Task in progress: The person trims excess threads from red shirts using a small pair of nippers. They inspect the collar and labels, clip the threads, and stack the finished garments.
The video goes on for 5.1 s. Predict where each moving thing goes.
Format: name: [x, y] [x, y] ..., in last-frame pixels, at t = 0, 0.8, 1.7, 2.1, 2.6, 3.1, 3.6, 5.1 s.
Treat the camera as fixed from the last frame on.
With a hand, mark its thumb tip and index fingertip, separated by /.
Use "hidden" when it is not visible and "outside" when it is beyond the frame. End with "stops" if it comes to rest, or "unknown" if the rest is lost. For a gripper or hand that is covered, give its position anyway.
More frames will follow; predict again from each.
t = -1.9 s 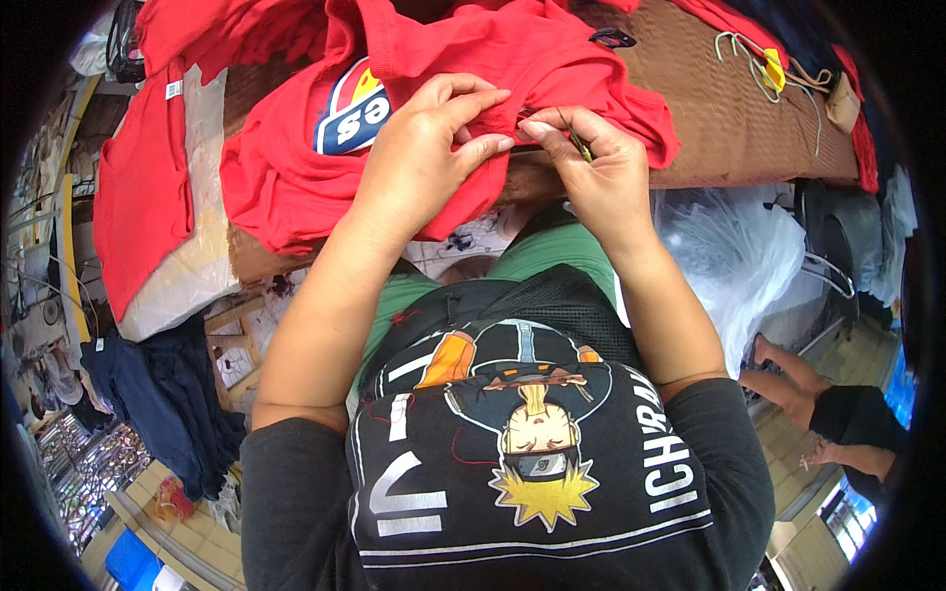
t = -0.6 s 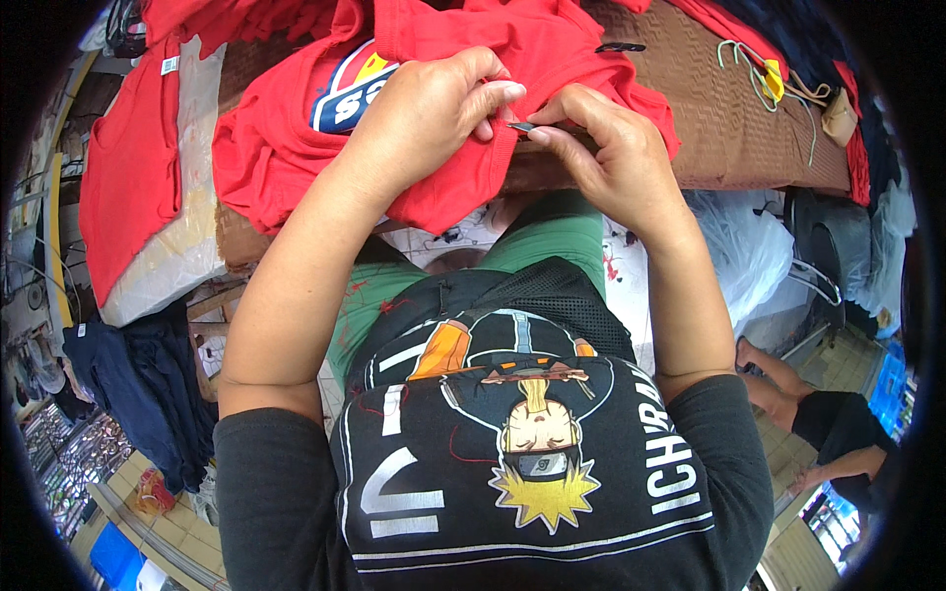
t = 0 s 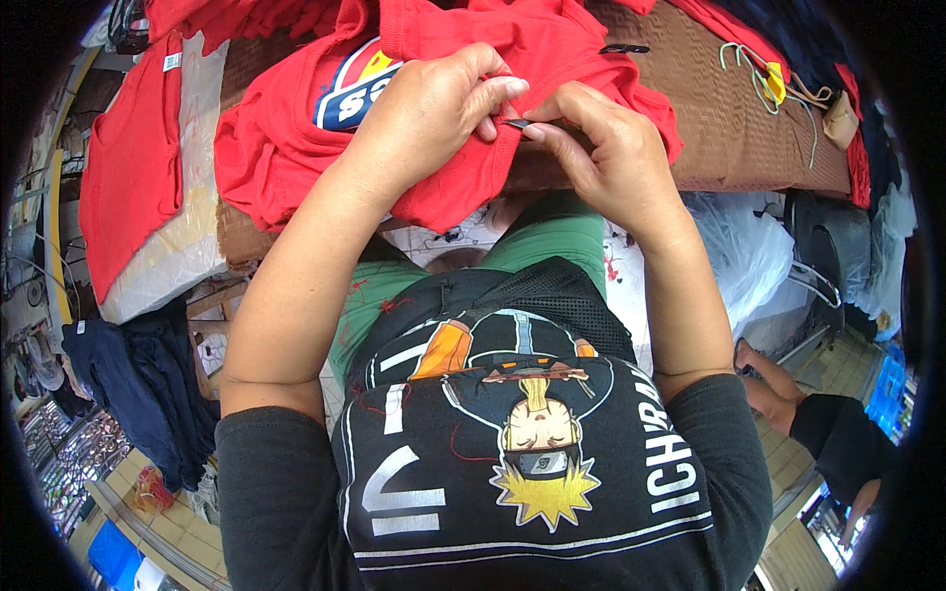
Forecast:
red sleeveless shirt with logo: [443, 52] [444, 47] [443, 115] [425, 114] [414, 146] [493, 68] [472, 66] [483, 64]
small yellow-green thread nippers: [541, 127] [544, 122] hidden hidden hidden [547, 134] [554, 137] [556, 170]
left hand: [513, 88]/[499, 90] [516, 88]/[503, 90] [435, 169]/[434, 147] [423, 134]/[421, 123] [309, 313]/[310, 295] [467, 117]/[490, 88] [463, 135]/[471, 115] [477, 123]/[488, 106]
right hand: [530, 137]/[544, 121] [530, 133]/[549, 117] outside outside [650, 285]/[645, 241] [505, 141]/[502, 140] [506, 142]/[508, 135] [505, 168]/[512, 151]

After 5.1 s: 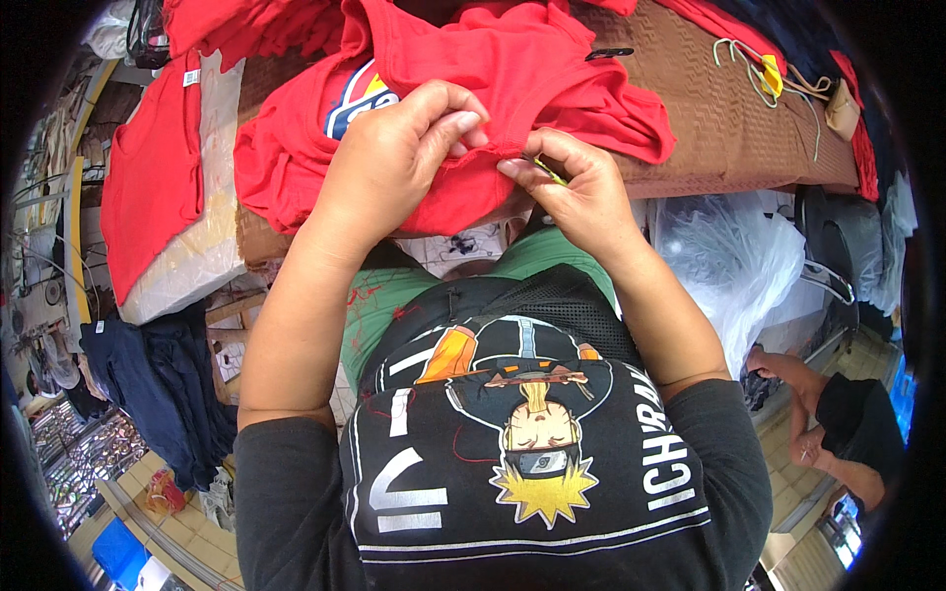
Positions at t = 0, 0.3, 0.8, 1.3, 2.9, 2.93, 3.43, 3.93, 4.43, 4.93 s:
red sleeveless shirt with logo: [473, 74] [474, 76] [469, 78] [464, 78] [472, 113] [470, 113] [457, 110] stops
small yellow-green thread nippers: [550, 170] [556, 165] [558, 170] [538, 170] [573, 175] [569, 175] [576, 161] [587, 149] [528, 169] [525, 167]
left hand: [471, 129]/[480, 112] [472, 147]/[483, 130] [479, 144]/[483, 130] [492, 140]/[491, 139] [442, 185]/[444, 162] [468, 204]/[465, 168] [456, 172]/[449, 154] [467, 165]/[461, 161] stops
right hand: [501, 170]/[508, 155] [508, 164]/[514, 152] [512, 168]/[517, 155] [529, 178]/[516, 149] [536, 190]/[536, 184] [526, 193]/[524, 190] [531, 172]/[535, 175] [542, 152]/[558, 127] [511, 185]/[520, 164] [506, 182]/[519, 163]

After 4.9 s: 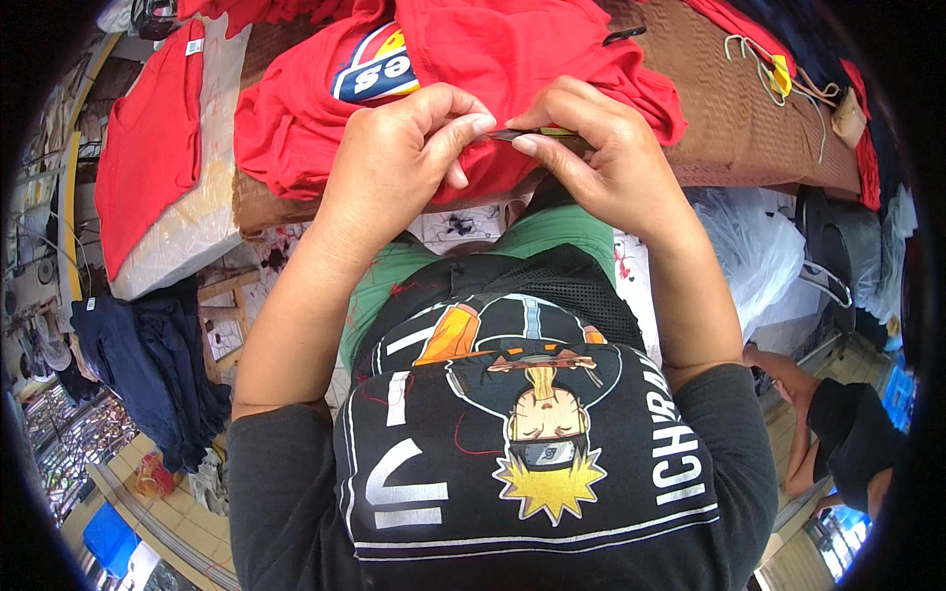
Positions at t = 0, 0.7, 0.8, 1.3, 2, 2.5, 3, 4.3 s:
red sleeveless shirt with logo: [470, 71] [464, 83] [467, 82] [468, 78] [470, 78] [449, 85] [465, 80] [452, 28]
small yellow-green thread nippers: [541, 134] [570, 142] [549, 152] [552, 149] [548, 145] [582, 130] [775, 68] [587, 49]
left hand: [481, 124]/[478, 120] [466, 178]/[469, 138] [479, 170]/[477, 138] [479, 132]/[477, 133] [484, 135]/[482, 132] [431, 138]/[407, 156] [438, 137]/[416, 98] [473, 69]/[489, 59]
right hand: [521, 149]/[534, 131] [521, 168]/[523, 120] [512, 174]/[515, 144] [518, 166]/[514, 148] [519, 162]/[525, 138] [549, 148]/[551, 123] [745, 60]/[742, 30] [531, 46]/[549, 9]

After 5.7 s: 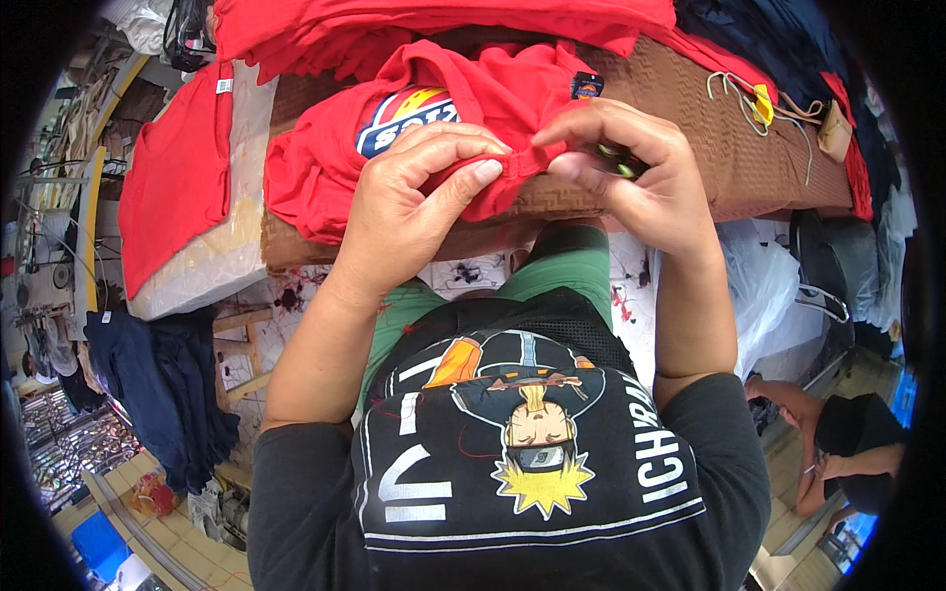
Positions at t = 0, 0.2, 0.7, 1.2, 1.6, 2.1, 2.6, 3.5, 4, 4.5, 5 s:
red sleeveless shirt with logo: [466, 111] [464, 110] [466, 111] [465, 110] [467, 104] [430, 109] [402, 84] [471, 133] [468, 135] [472, 136] [477, 120]
small yellow-green thread nippers: [618, 160] [572, 152] [577, 153] [588, 152] [572, 152] [601, 115] [592, 136] [579, 166] [575, 186] [587, 180] [577, 183]
left hand: [493, 171]/[495, 156] [487, 170]/[490, 153] [490, 173]/[490, 157] [518, 184]/[515, 147] [509, 169]/[496, 134] [485, 177]/[486, 140] outside [440, 116]/[424, 103] [452, 206]/[447, 206] [434, 181]/[437, 158] [509, 165]/[504, 151]
right hand: [553, 173]/[560, 148] [543, 173]/[556, 137] [544, 169]/[561, 144] [527, 160]/[534, 134] [542, 168]/[554, 131] [545, 111]/[566, 86] outside [533, 172]/[543, 177] [533, 189]/[542, 183] [543, 188]/[544, 177] [540, 183]/[540, 185]

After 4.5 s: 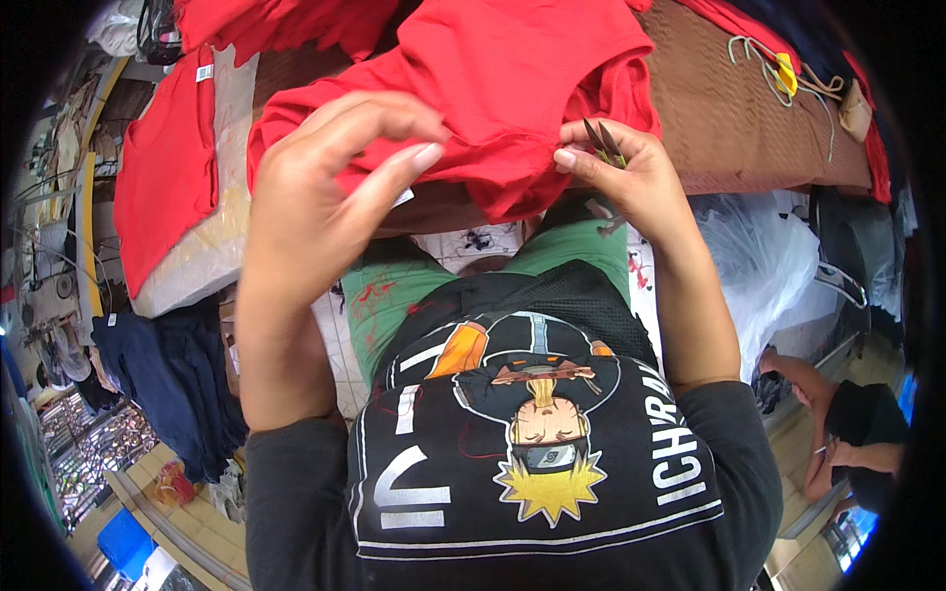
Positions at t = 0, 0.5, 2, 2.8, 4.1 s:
red sleeveless shirt with logo: [473, 100] [478, 82] [466, 83] [467, 88] [487, 87]
small yellow-green thread nippers: [606, 148] [596, 152] [620, 134] [618, 155] [578, 187]
left hand: [428, 158]/[430, 130] [517, 132]/[510, 117] [542, 145]/[529, 124] [547, 154]/[536, 140] [511, 174]/[513, 132]
right hand: [557, 157]/[557, 144] [553, 152]/[553, 153] [562, 136]/[562, 129] [569, 152]/[576, 138] [542, 200]/[544, 190]

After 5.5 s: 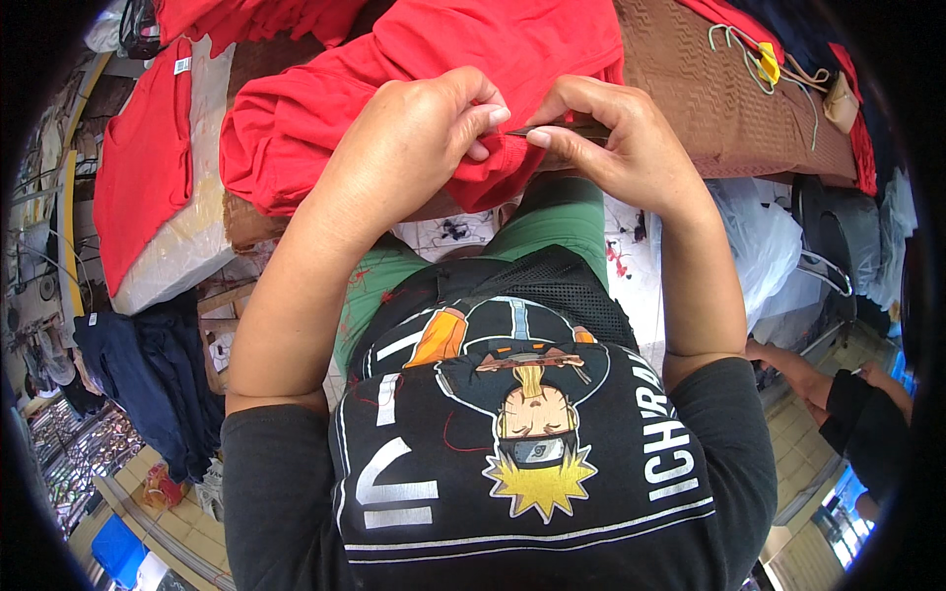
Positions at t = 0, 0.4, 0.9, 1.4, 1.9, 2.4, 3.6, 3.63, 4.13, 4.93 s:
red sleeveless shirt with logo: [429, 66] [425, 67] [470, 87] [447, 80] [440, 75] [421, 56] [425, 75] [426, 75] [422, 76] [414, 85]
small yellow-green thread nippers: [559, 130] [548, 131] [569, 159] [558, 161] [577, 147] [546, 126] [538, 115] [538, 115] [512, 128] [531, 149]
left hand: [495, 116]/[486, 113] [494, 118]/[485, 117] [436, 129]/[423, 110] [449, 146]/[447, 133] [462, 128]/[460, 128] [460, 99]/[458, 92] [435, 132]/[433, 117] [433, 131]/[432, 118] [429, 126]/[428, 126] [421, 167]/[415, 152]
right hand: [532, 138]/[547, 125] [526, 142]/[538, 128] [521, 171]/[528, 162] [544, 161]/[538, 137] [550, 156]/[563, 122] [524, 133]/[544, 120] [509, 122]/[526, 107] [509, 124]/[526, 109] [489, 140]/[508, 124] [519, 158]/[513, 133]

